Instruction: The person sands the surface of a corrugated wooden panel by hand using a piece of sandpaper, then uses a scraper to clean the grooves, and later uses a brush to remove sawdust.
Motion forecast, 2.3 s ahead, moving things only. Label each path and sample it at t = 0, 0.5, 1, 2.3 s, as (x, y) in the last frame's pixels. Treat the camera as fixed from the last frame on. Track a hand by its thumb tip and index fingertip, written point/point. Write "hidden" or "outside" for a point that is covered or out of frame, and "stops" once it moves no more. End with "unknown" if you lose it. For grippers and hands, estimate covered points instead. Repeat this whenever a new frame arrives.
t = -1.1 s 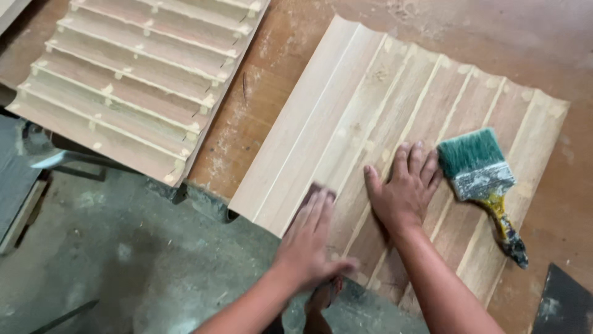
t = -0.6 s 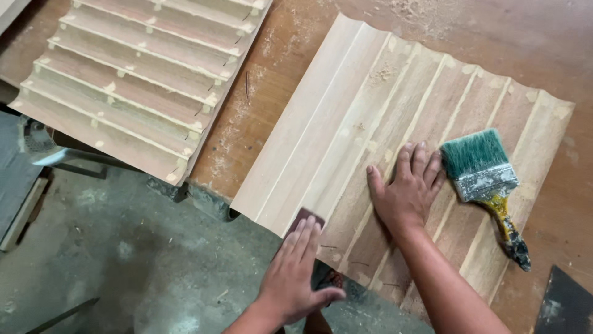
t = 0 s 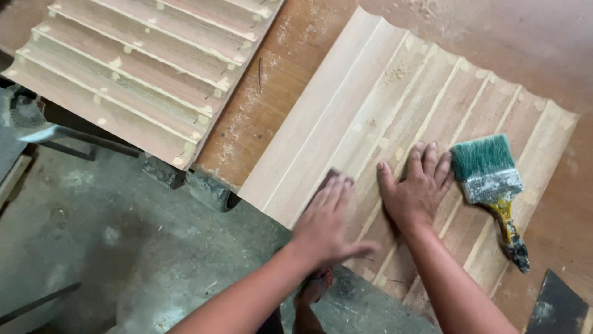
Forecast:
dark maroon sandpaper piece: (329, 184) (345, 166) (343, 170) (310, 219)
left hand: (383, 251)/(351, 184) (381, 245)/(356, 177) (379, 232)/(356, 173) (342, 302)/(326, 220)

